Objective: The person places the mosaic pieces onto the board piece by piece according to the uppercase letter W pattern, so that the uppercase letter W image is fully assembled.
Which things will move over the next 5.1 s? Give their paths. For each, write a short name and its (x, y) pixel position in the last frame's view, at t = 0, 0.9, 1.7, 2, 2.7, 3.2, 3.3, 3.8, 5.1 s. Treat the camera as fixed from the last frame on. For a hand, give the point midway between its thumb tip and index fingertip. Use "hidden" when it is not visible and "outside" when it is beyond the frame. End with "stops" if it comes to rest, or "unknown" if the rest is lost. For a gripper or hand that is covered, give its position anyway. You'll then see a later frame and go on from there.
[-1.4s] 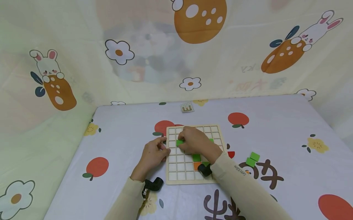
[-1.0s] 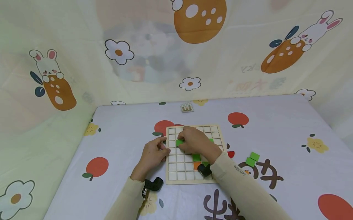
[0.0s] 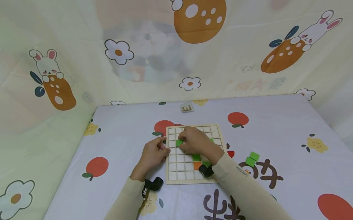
orange square tile: (247, 172) (247, 172) (247, 172) (245, 175) (238, 174) (237, 172) (237, 172) (225, 162) (185, 151)
right hand: (187, 144) (211, 140) (245, 168) (247, 174) (242, 171) (240, 170) (240, 171) (228, 162) (192, 151)

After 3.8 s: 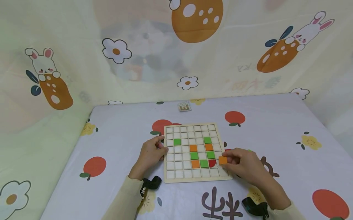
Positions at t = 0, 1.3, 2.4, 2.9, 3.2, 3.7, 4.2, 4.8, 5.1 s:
orange square tile: (223, 160) (183, 149) (178, 149) stops
right hand: (226, 160) (190, 150) (185, 149) (185, 149) (185, 149) (185, 149) (189, 146) (225, 148) (243, 150)

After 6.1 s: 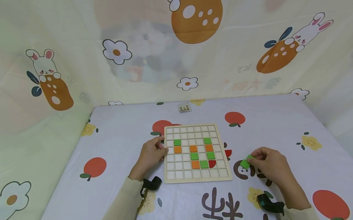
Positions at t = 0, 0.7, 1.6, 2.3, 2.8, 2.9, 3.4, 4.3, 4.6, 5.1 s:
green square tile: (250, 158) (251, 160) (242, 156) (212, 151) (198, 151) (195, 151) (186, 152) (179, 156) stops
right hand: (253, 157) (254, 156) (246, 157) (216, 151) (203, 151) (200, 151) (191, 152) (184, 156) stops

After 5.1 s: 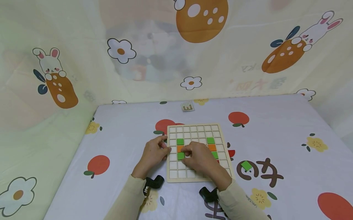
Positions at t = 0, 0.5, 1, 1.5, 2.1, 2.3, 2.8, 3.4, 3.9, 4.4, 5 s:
green square tile: (247, 166) (247, 166) (247, 166) (247, 166) (247, 166) (247, 166) (246, 166) (242, 168) (238, 166) (237, 167) (233, 164)
right hand: (187, 155) (187, 155) (188, 155) (198, 151) (233, 156) (243, 158) (248, 165) (246, 166) (244, 163) (240, 166) (236, 164)

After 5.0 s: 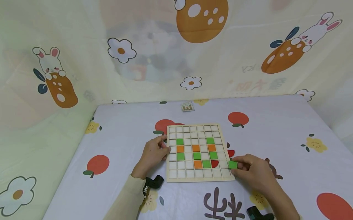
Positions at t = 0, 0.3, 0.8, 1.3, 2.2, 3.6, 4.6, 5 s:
green square tile: (233, 164) (225, 164) (211, 165) (197, 165) (184, 164) (190, 164) stops
right hand: (236, 164) (228, 164) (215, 165) (202, 165) (190, 165) (196, 164) (199, 159) (221, 151)

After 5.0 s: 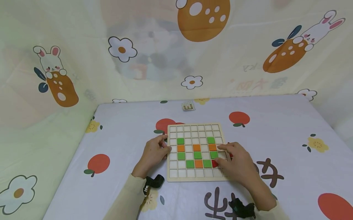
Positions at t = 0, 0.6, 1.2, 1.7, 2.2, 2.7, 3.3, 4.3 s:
red quarter-circle tile: (233, 153) (234, 154) (234, 157) (233, 158) (212, 159) (191, 162) (183, 162) hidden
right hand: (221, 151) (237, 154) (239, 156) (238, 155) (218, 155) (199, 158) (191, 159) unknown

